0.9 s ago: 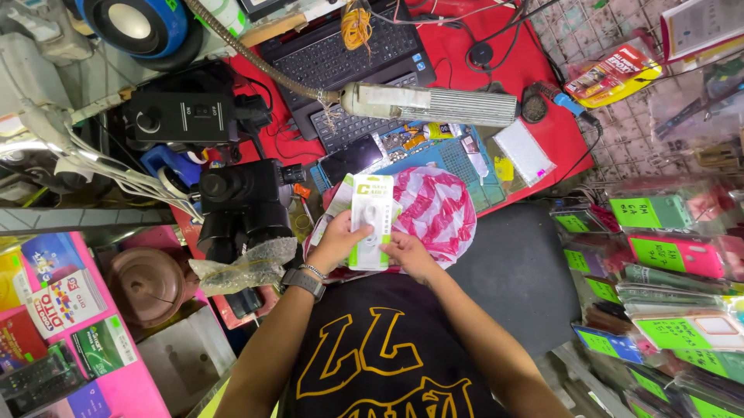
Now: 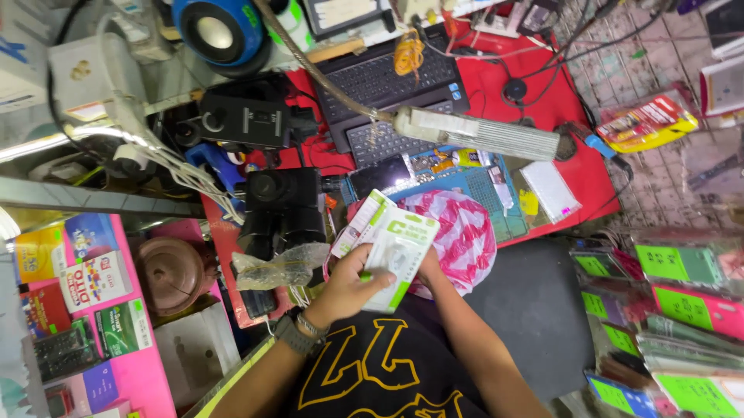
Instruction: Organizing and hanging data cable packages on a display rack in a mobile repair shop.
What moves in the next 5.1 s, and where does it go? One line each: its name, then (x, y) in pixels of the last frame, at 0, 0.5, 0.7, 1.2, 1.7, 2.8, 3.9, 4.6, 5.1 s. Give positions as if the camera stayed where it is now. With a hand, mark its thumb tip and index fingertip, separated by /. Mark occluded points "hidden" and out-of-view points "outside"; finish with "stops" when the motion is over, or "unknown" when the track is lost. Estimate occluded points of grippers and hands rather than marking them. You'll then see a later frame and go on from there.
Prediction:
green and white data cable package: (398, 258) (228, 209) (230, 195) (231, 192) (113, 288) stops
green and white data cable package: hidden (418, 240) (416, 238) (385, 219) (279, 215) (296, 148) (243, 242) (263, 243) (299, 221)
left hand: (395, 276)/(390, 253) (255, 207)/(212, 167) (254, 187)/(209, 156) (234, 185)/(206, 163) (262, 234)/(274, 239) (111, 234)/(163, 196) (138, 184)/(186, 184) (170, 164)/(206, 156) (135, 141)/(168, 133)
right hand: (401, 242)/(407, 243) (416, 235)/(424, 224) (407, 229)/(422, 225) (376, 234)/(371, 199) (288, 249)/(254, 255) (282, 231)/(285, 190) (302, 295)/(286, 262) (317, 295)/(306, 272) (327, 286)/(314, 255)

